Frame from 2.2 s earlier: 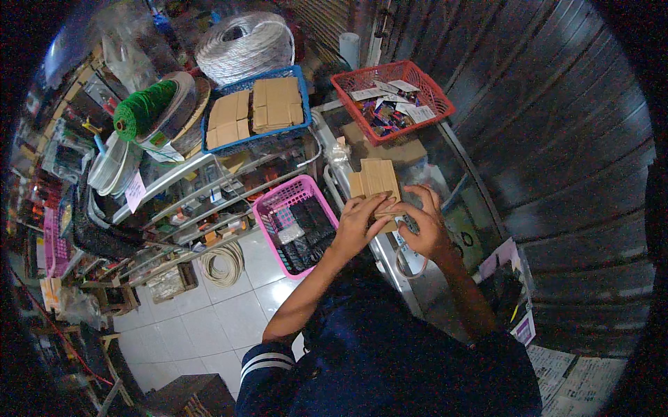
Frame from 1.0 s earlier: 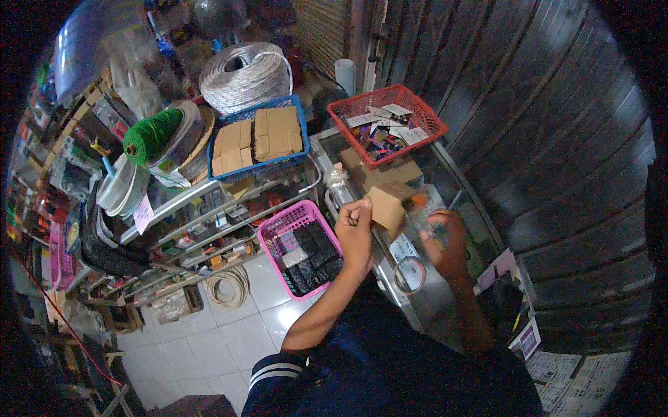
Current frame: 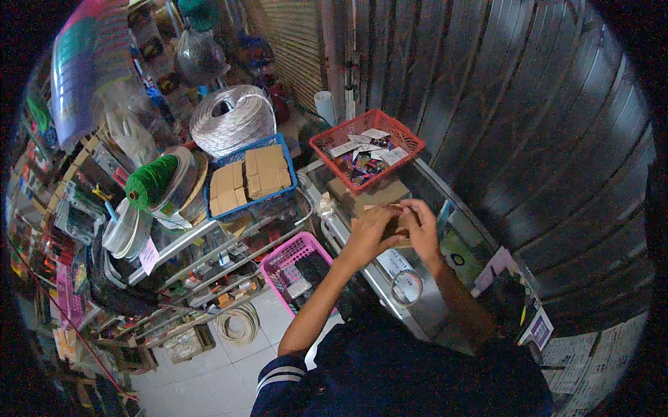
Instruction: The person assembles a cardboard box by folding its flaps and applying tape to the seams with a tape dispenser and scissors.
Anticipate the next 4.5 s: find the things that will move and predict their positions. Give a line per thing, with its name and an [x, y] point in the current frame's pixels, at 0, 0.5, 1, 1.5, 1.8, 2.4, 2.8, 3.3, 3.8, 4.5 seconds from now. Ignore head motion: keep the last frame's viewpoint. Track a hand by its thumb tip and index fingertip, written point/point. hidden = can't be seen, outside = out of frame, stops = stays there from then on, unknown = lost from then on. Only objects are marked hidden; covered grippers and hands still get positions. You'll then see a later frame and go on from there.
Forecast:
small purple packet: hidden hidden hidden hidden hidden hidden hidden [382, 164] [424, 205] [423, 205]
left hand: [398, 241]/[395, 211] [393, 249]/[377, 207] [392, 247]/[369, 207] [392, 246]/[368, 211] [394, 244]/[370, 211] [392, 244]/[372, 215] [392, 243]/[374, 216] [393, 243]/[373, 217] [391, 244]/[375, 217] [390, 245]/[369, 216]
right hand: [403, 211]/[401, 204] [399, 214]/[398, 213] [397, 214]/[397, 215] [397, 215]/[395, 218] [401, 211]/[396, 215] [386, 176]/[389, 177] [362, 167]/[371, 159] [397, 166]/[393, 161] [437, 209]/[432, 205] [421, 214]/[423, 199]

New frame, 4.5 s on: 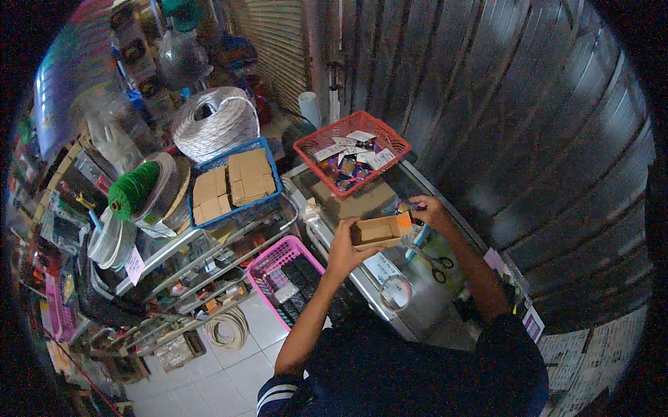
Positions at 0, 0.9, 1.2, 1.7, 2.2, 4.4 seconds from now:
small purple packet: [412, 206] [369, 233] [371, 233] [372, 231] [377, 231] hidden
left hand: [380, 248]/[358, 219] [383, 249]/[358, 215] [383, 249]/[359, 216] [362, 239]/[327, 220] [369, 251]/[351, 230] [370, 241]/[371, 223]
right hand: [410, 215]/[412, 200] [378, 243]/[372, 223] [390, 225]/[388, 203] [390, 258]/[405, 216] [395, 248]/[399, 223] [405, 262]/[403, 253]

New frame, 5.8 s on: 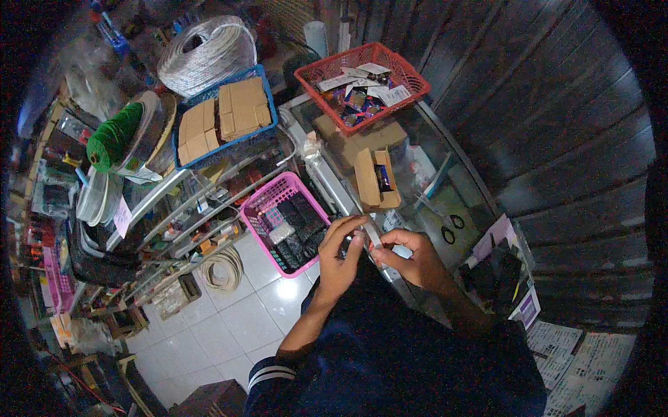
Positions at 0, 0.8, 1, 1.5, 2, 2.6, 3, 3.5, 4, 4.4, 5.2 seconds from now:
roll of clear tape: [373, 240] [369, 261] [370, 293] [386, 303] [364, 275] [370, 269] [373, 273] [377, 274] [379, 275] [375, 270] [406, 250]
black-handled scissors: [451, 226] [451, 226] [451, 226] [448, 222] [446, 222] [394, 256] [398, 257] [402, 258] [396, 258] [422, 250] [446, 219]
left hand: [359, 234]/[363, 220] [367, 257]/[366, 251] [374, 283]/[374, 277] [391, 297]/[388, 288] [376, 293]/[366, 254] [380, 289]/[384, 240] [381, 293]/[385, 245] [384, 289]/[387, 243] [387, 292]/[391, 247] [389, 284]/[387, 233] [379, 224]/[420, 224]
right hand: [374, 255]/[375, 252] [375, 281]/[377, 268] [424, 248]/[426, 233] [452, 234]/[452, 212] [450, 236]/[443, 211] [416, 280]/[396, 243] [424, 281]/[406, 246] [432, 284]/[413, 248] [427, 280]/[405, 244] [448, 273]/[433, 228] [450, 227]/[452, 210]

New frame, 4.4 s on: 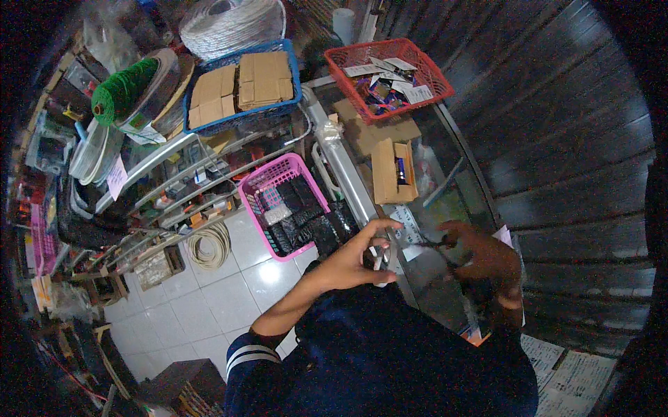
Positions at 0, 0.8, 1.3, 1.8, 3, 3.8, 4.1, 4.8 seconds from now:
roll of clear tape: [380, 262] [414, 245] hidden hidden [408, 234] stops
black-handled scissors: [436, 246] [452, 221] [467, 227] stops
left hand: [395, 277]/[399, 226] [396, 215]/[431, 221] [366, 212]/[429, 226] [370, 220]/[427, 228] [386, 204]/[390, 182] [386, 205]/[396, 188] [383, 205]/[397, 195] [388, 203]/[392, 193]
right hand: [450, 273]/[440, 227] [450, 230]/[455, 213] [438, 241]/[445, 221] [436, 241]/[433, 229] [397, 220]/[408, 173] [393, 226]/[405, 175] [393, 227]/[405, 175] [404, 208]/[416, 175]

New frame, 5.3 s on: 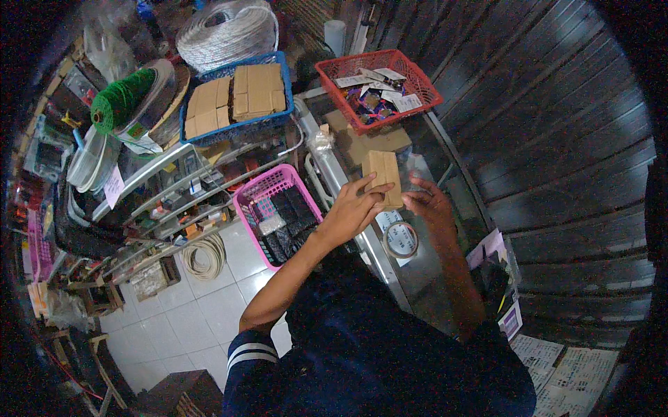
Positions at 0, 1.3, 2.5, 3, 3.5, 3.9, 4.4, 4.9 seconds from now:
right hand: [406, 201]/[413, 181] [395, 213]/[396, 191] [394, 206]/[398, 168] [393, 206]/[390, 172] [394, 207]/[389, 176] [396, 209]/[392, 182] [401, 222]/[395, 194] [404, 227]/[398, 193]

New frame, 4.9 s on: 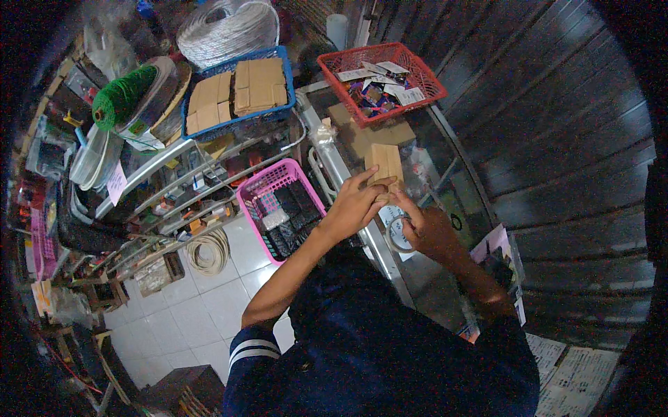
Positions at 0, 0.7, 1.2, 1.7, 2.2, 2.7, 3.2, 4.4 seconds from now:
right hand: [408, 222]/[401, 187] [411, 217]/[405, 181] [411, 222]/[405, 187] [406, 225]/[400, 189] [407, 228]/[400, 190] [406, 226]/[399, 186] [425, 220]/[426, 179] [430, 227]/[435, 202]

